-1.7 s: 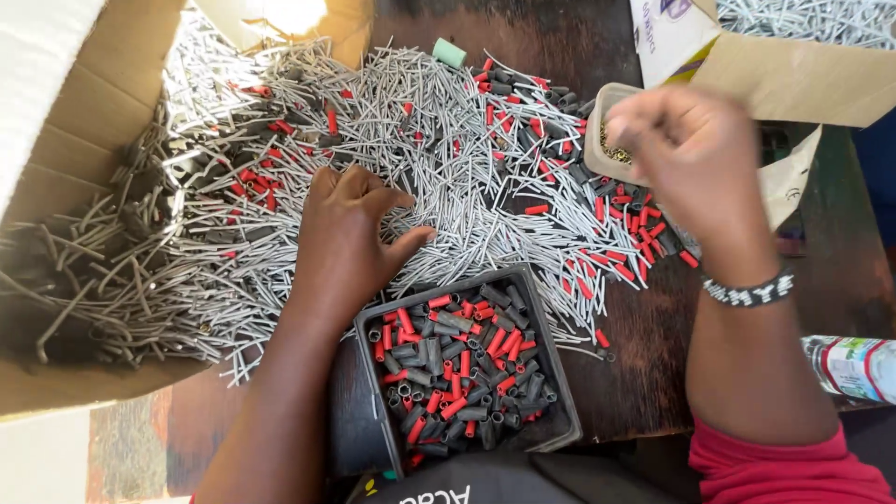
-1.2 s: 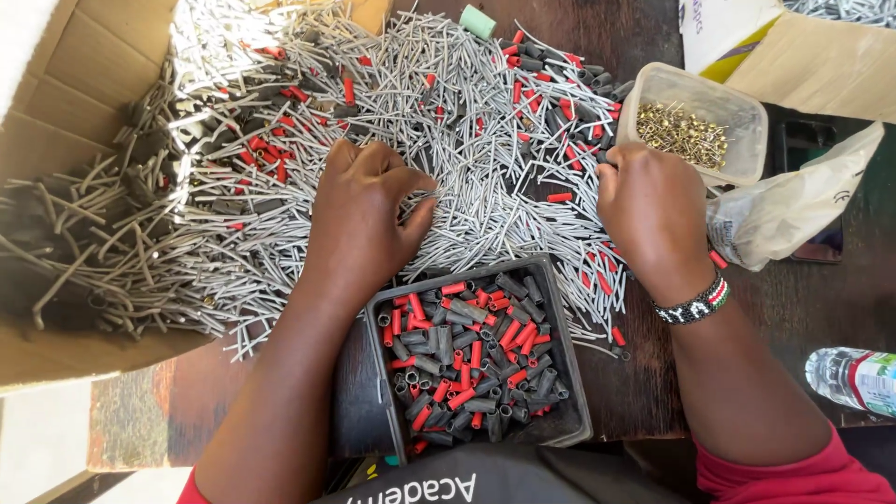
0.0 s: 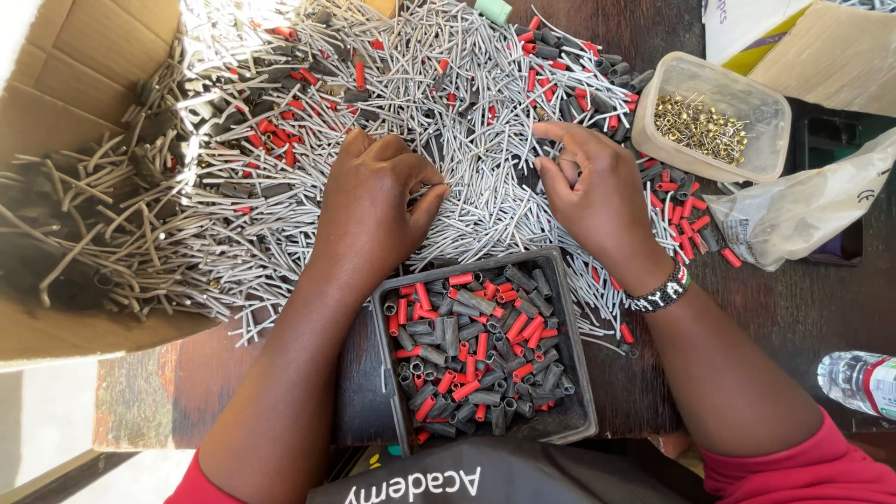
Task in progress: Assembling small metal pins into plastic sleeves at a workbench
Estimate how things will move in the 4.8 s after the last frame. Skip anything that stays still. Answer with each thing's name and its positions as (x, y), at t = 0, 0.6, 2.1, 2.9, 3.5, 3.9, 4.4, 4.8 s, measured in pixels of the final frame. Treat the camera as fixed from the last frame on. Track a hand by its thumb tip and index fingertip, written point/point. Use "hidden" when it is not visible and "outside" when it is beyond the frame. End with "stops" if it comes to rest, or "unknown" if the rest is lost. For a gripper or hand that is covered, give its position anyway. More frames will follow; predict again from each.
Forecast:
red plastic sleeve: (571, 191) (571, 191) (571, 191) (571, 191) (571, 191) (561, 189) (575, 163) (555, 84)
small bunch of black plastic sleeves: (532, 176) (549, 163) (558, 180) (526, 306) hidden hidden hidden hidden
left hand: (442, 190)/(436, 188) (442, 192)/(438, 186) (440, 188)/(433, 182) (440, 185)/(427, 186) (438, 187)/(429, 182) (437, 190)/(430, 185) (344, 102)/(339, 57) (340, 92)/(352, 75)
right hand: (543, 160)/(533, 130) (559, 157)/(566, 145) (523, 171)/(522, 165) (550, 297)/(508, 272) (594, 183)/(591, 180) (573, 191)/(566, 184) (575, 177)/(569, 137) (544, 112)/(540, 78)

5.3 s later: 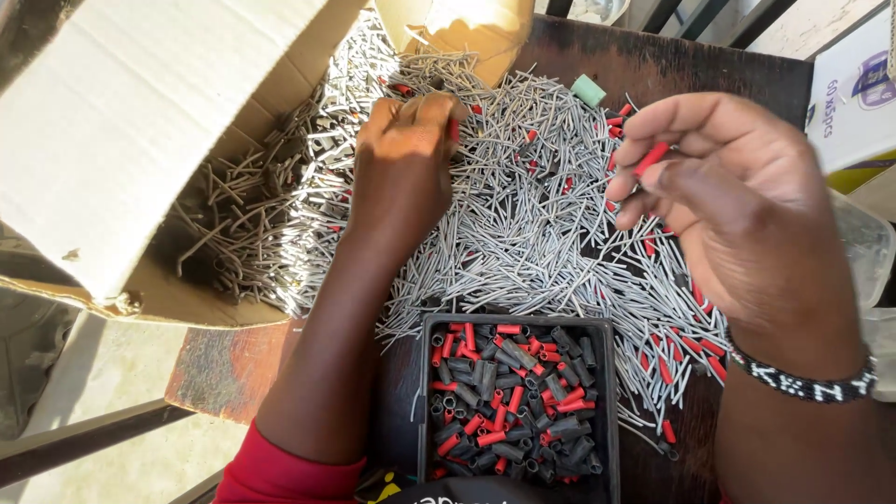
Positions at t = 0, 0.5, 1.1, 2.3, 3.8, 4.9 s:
red plastic sleeve: (651, 158) (613, 218) hidden hidden hidden hidden
black plastic sleeve with grey wire: hidden hidden hidden (555, 185) (536, 201) hidden
left hand: (434, 149)/(463, 118) (455, 156)/(458, 141) (441, 157)/(443, 149) (538, 203)/(548, 179) (538, 205)/(535, 201) (495, 202)/(494, 187)
right hand: (646, 169)/(628, 132) (595, 174)/(579, 160) (625, 166)/(613, 157) (570, 177)/(569, 172) (531, 203)/(539, 194) (581, 186)/(576, 199)

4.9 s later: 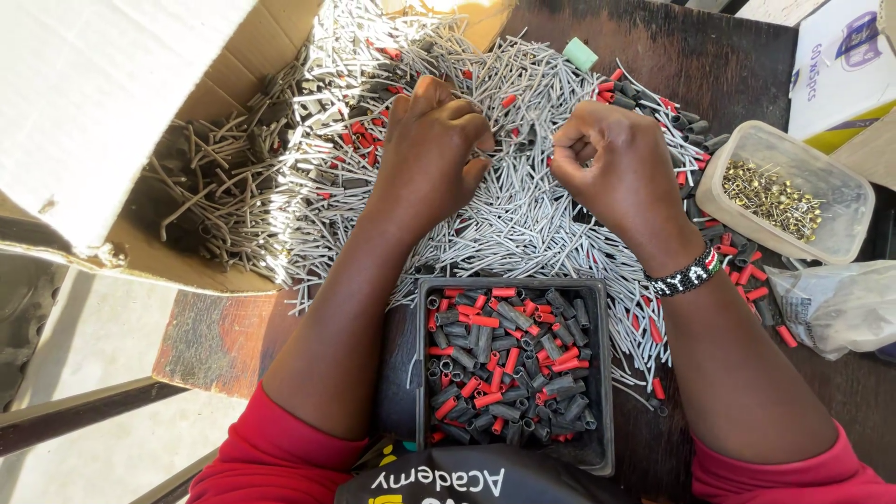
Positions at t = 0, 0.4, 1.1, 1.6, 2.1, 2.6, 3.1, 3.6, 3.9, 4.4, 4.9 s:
handful of black and red plastic sleeves: hidden hidden hidden hidden hidden hidden hidden (517, 169) (518, 168) (580, 158) (544, 165)
left hand: (487, 167)/(486, 151) (517, 177)/(523, 131) (507, 182)/(487, 155) (513, 166)/(497, 148) (495, 136)/(494, 131) (525, 138)/(524, 140) (529, 160)/(518, 150) (491, 168)/(495, 164) (481, 156)/(484, 151) (491, 136)/(489, 139) (528, 142)/(527, 142)
right hand: (574, 148)/(569, 160) (608, 131)/(600, 144) (548, 158)/(545, 165) (554, 171)/(555, 177) (583, 139)/(580, 149) (554, 135)/(560, 128) (532, 137)/(535, 140) (531, 167)/(530, 167) (512, 181)/(510, 157) (531, 149)/(537, 151) (552, 134)/(521, 146)

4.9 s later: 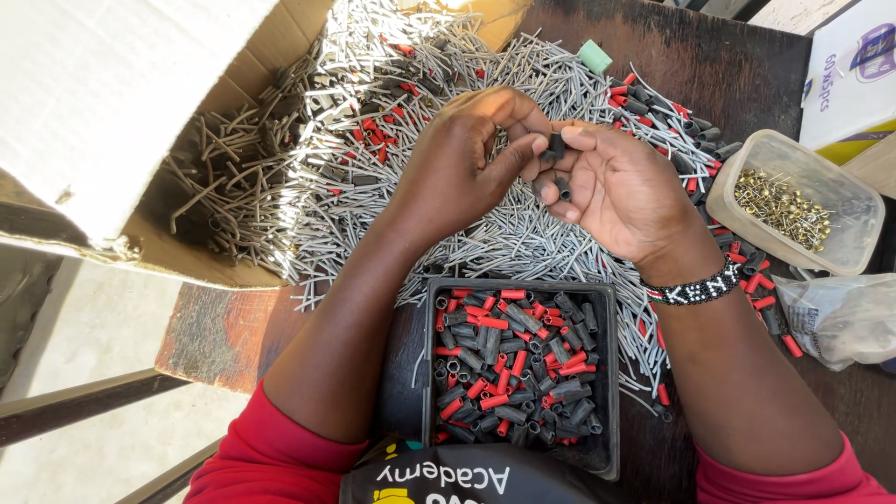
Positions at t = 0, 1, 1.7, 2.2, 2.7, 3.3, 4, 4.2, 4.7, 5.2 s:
handful of black and red plastic sleeves: (557, 165) (560, 183) (559, 186) (556, 187) (541, 191) (546, 195) stops
left hand: (543, 141)/(543, 142) (324, 167)/(331, 154) (373, 193)/(378, 186) (357, 178)/(369, 181) (527, 185)/(527, 161) (344, 146)/(366, 114) (340, 116)/(345, 112) (342, 94)/(343, 110) (353, 102)/(346, 102) (353, 83)/(339, 108)
right hand: (567, 134)/(535, 145) (549, 154)/(537, 159) (543, 158)/(532, 160) (542, 159)/(531, 162) (541, 139)/(509, 165) (532, 162)/(517, 168) stops

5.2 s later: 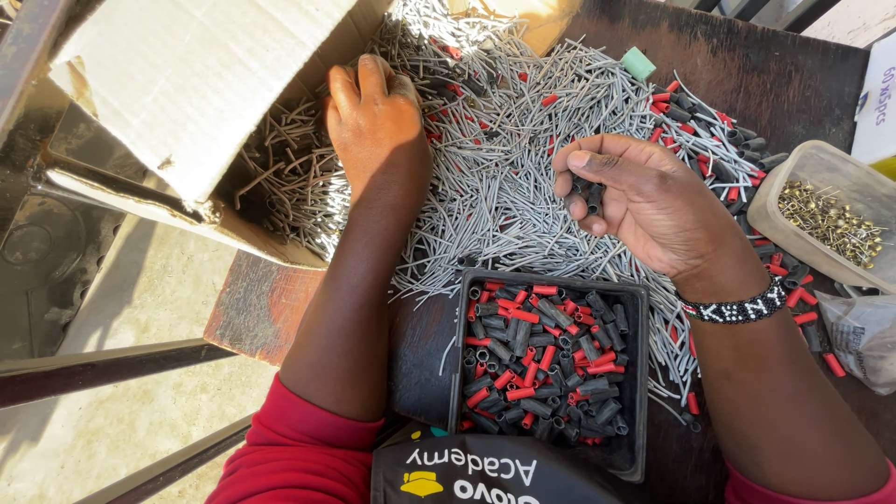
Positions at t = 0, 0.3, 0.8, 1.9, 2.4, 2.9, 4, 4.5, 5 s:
handful of black and red plastic sleeves: (588, 193) (578, 186) (587, 188) (592, 190) (591, 192) (590, 183) (606, 177) (607, 177) (589, 182)
left hand: (401, 82)/(386, 106) (535, 130)/(534, 127) (467, 109)/(452, 84) (456, 129)/(462, 132) (470, 119)/(476, 128) (487, 124)/(494, 138) (377, 100)/(359, 90) (367, 113)/(384, 86) (522, 122)/(505, 112)
right hand: (576, 158)/(559, 165) (579, 149)/(546, 158) (577, 157)/(558, 168) (577, 156)/(564, 166) (574, 155)/(561, 166) (581, 151)/(569, 156) (596, 143)/(598, 142) (596, 143)/(596, 143) (584, 157)/(558, 154)

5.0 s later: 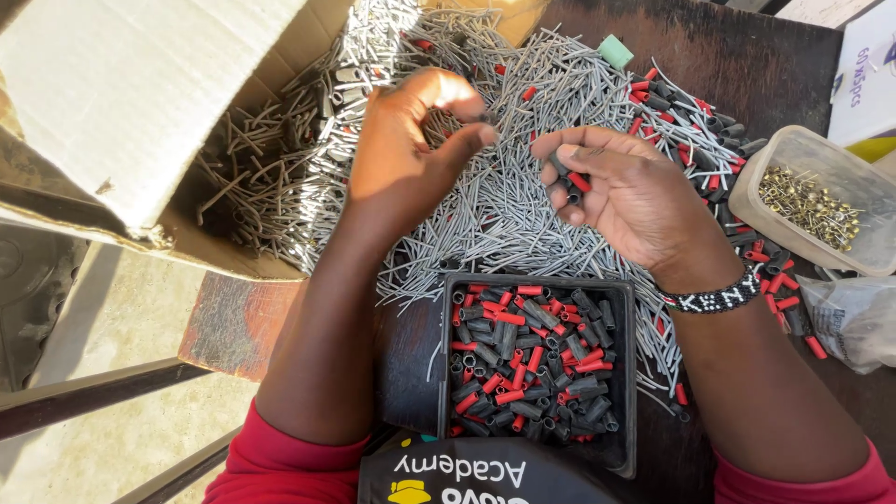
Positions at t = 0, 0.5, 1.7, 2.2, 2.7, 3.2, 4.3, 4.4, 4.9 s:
handful of black and red plastic sleeves: (571, 179) (563, 177) (568, 186) (543, 238) (522, 331) hidden hidden hidden hidden
black plastic sleeve: hidden hidden hidden hidden hidden (517, 168) (564, 203) (566, 201) (555, 171)
left hand: (498, 123)/(480, 111) (493, 112)/(467, 85) (523, 191)/(511, 170) (478, 211)/(485, 215) (498, 203)/(486, 203) (524, 171)/(516, 160) (327, 99)/(325, 82) (337, 99)/(335, 83) (504, 114)/(502, 99)
right hand: (564, 154)/(538, 152) (560, 155)/(540, 148) (554, 153)/(545, 148) (529, 238)/(514, 242) (523, 309)/(491, 328) (591, 147)/(593, 150) (563, 186)/(547, 181) (563, 184)/(548, 181) (569, 153)/(543, 152)

